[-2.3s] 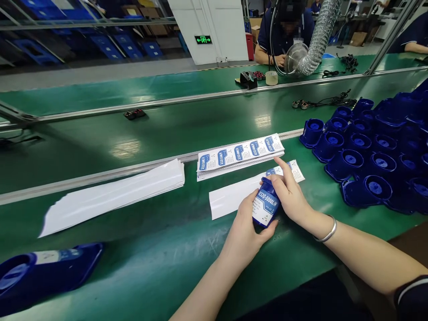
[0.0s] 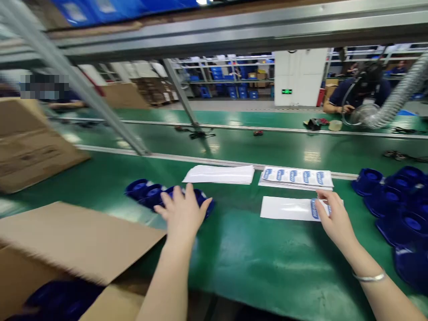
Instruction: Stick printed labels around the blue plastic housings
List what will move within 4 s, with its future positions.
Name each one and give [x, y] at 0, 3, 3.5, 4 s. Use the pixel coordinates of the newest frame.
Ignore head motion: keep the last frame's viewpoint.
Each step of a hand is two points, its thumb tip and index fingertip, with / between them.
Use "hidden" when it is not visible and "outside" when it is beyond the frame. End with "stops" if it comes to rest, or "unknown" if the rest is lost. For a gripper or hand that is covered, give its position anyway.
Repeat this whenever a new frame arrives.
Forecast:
blue and white printed label: [318, 210] hidden hidden [328, 187]

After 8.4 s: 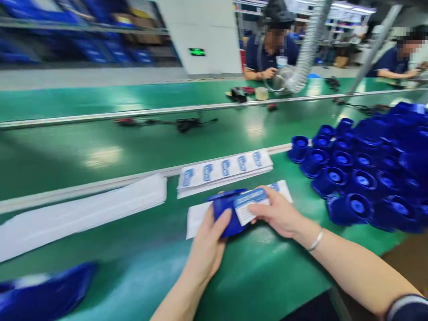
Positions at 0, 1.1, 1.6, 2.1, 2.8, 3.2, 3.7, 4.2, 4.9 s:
blue plastic housing: [231, 213] hidden hidden [239, 208] [232, 217] stops
blue and white printed label: [251, 205] hidden hidden [252, 205] [252, 214] stops

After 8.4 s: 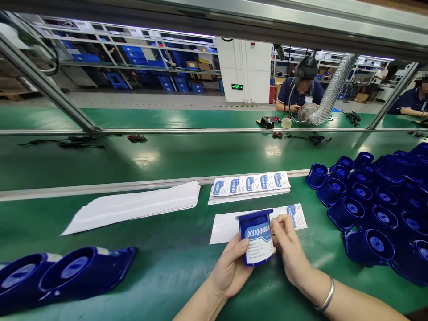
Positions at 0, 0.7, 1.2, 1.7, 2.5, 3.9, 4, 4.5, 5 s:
blue plastic housing: [256, 237] [271, 242] [273, 243] [274, 241] [257, 231] [246, 227] [246, 226] [243, 230] [244, 230]
blue and white printed label: [259, 242] [270, 244] [272, 247] [273, 243] [260, 235] [263, 231] [262, 234] stops
left hand: [250, 237]/[262, 224] [261, 225]/[278, 226] [270, 237]/[280, 224] [273, 242]/[280, 223] [257, 232]/[264, 222] unknown
right hand: [278, 221]/[277, 228] [285, 225]/[272, 214] [282, 222]/[281, 205] [279, 216]/[281, 203] [286, 208]/[276, 204] [275, 218]/[266, 224] [277, 217]/[268, 223] [278, 220]/[267, 224] [279, 221]/[270, 227]

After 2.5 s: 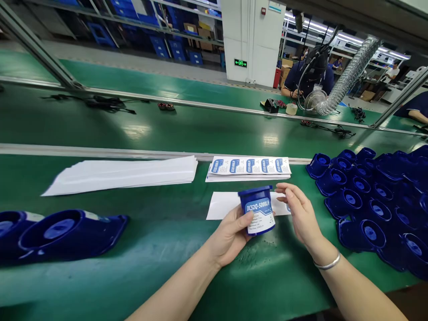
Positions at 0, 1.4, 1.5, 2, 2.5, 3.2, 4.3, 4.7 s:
blue plastic housing: [257, 210] [246, 206] [245, 205] [243, 208] [244, 209] [251, 206] [257, 212] [257, 213]
blue and white printed label: [259, 215] [264, 210] [262, 214] [261, 215] [263, 215] [264, 214] [265, 218] [269, 216]
right hand: [288, 191]/[277, 188] [278, 199]/[267, 205] [280, 199]/[268, 204] [281, 201]/[268, 205] [281, 203]/[272, 208] [276, 203]/[277, 216] [273, 205]/[283, 222] [281, 211]/[287, 228]

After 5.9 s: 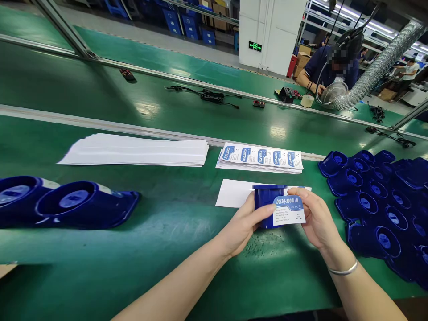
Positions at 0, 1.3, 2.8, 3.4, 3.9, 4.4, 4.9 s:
blue and white printed label: [289, 210] [291, 219] [291, 214] [283, 212] [281, 210] [280, 214] [281, 219]
left hand: [275, 204]/[274, 187] [286, 224]/[280, 196] [282, 216]/[280, 190] [265, 189]/[277, 189] [264, 188]/[271, 185] [265, 189]/[272, 180] [267, 191]/[275, 184]
right hand: [298, 191]/[290, 194] [295, 210]/[295, 214] [313, 200]/[310, 182] [284, 233]/[278, 198] [279, 256]/[266, 224] [292, 228]/[291, 194] [283, 239]/[279, 202]

